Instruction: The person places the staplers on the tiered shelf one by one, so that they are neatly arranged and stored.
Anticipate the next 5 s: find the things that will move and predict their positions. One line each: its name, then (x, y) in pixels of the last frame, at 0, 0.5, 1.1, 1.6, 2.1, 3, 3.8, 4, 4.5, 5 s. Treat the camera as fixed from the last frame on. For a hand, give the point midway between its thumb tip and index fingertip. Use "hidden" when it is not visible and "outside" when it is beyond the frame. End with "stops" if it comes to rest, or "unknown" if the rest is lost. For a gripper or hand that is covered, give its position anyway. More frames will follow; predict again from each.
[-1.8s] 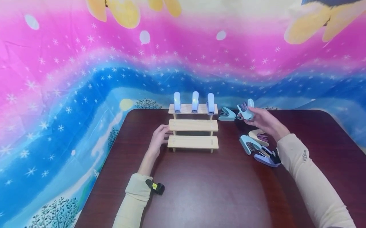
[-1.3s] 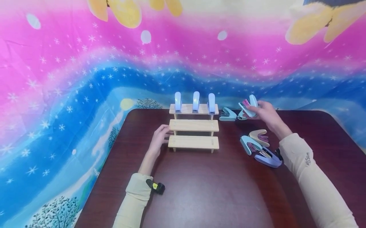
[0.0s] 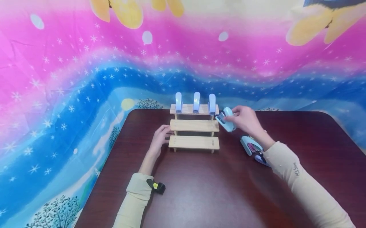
light blue stapler: (226, 120) (217, 125) (212, 128) stops
light blue stapler: (250, 145) (250, 145) (250, 145) (250, 145) (250, 145) (250, 145) (250, 145) (250, 145) (245, 147) (231, 137)
right hand: (229, 117) (220, 122) (215, 124) (213, 124) (212, 124) (234, 107) (250, 128) (249, 133) (241, 144) (232, 135)

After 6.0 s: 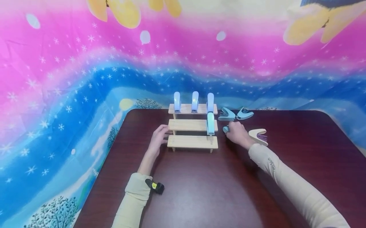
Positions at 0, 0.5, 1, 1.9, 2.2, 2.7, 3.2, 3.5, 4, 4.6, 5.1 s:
light blue stapler: (226, 130) (227, 124) (232, 111) (211, 109) (201, 114) (198, 120) (196, 121) stops
right hand: (230, 133) (228, 120) (235, 106) (214, 106) (203, 112) (199, 118) (197, 120) (194, 121) (197, 114) (223, 99) (237, 99)

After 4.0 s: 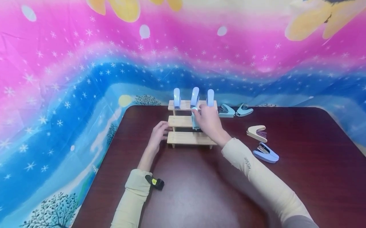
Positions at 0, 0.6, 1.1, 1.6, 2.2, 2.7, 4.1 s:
right hand: (197, 110) (224, 95) (238, 96) (241, 101) (234, 106) (227, 108) (231, 110)

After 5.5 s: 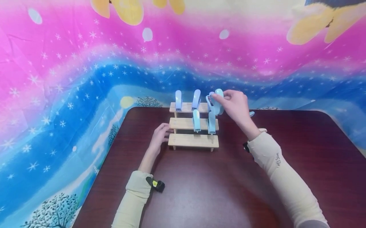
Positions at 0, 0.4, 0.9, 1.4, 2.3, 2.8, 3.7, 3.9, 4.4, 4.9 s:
light blue stapler: (216, 103) (191, 110) (181, 121) stops
lavender stapler: (264, 158) (264, 158) (264, 158) (264, 158) (264, 158) (261, 153) (217, 144) (216, 143) (215, 146) (213, 143)
right hand: (217, 97) (192, 108) (178, 118) (176, 117) (252, 140) (256, 149) (219, 136) (219, 135) (217, 137) (215, 135)

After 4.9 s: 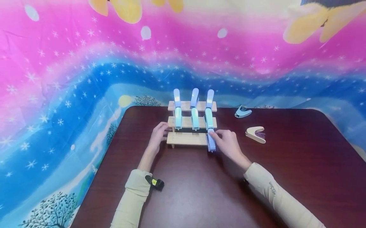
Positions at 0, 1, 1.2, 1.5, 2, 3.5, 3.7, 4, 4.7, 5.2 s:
cream stapler: (255, 134) (255, 134) (260, 134) (251, 132) (246, 131) (220, 127) (210, 133) (199, 139) stops
right hand: (213, 133) (258, 133) (259, 128) (257, 132) (249, 131) (222, 118) (213, 124) (200, 135) (196, 135) (202, 127)

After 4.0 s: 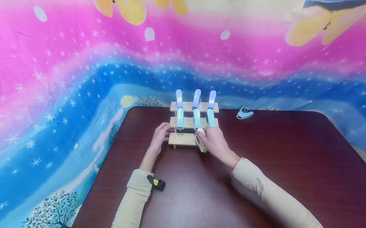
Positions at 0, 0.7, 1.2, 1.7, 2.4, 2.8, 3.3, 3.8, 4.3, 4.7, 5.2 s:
light blue stapler: (245, 114) (245, 114) (245, 114) (240, 114) (233, 125) (229, 130) (231, 119) (233, 115) (226, 122) (209, 129) (189, 137)
right hand: (202, 135) (197, 136) (204, 127) (242, 109) (238, 116) (230, 129) (235, 120) (234, 115) (226, 119) (211, 126) (193, 135)

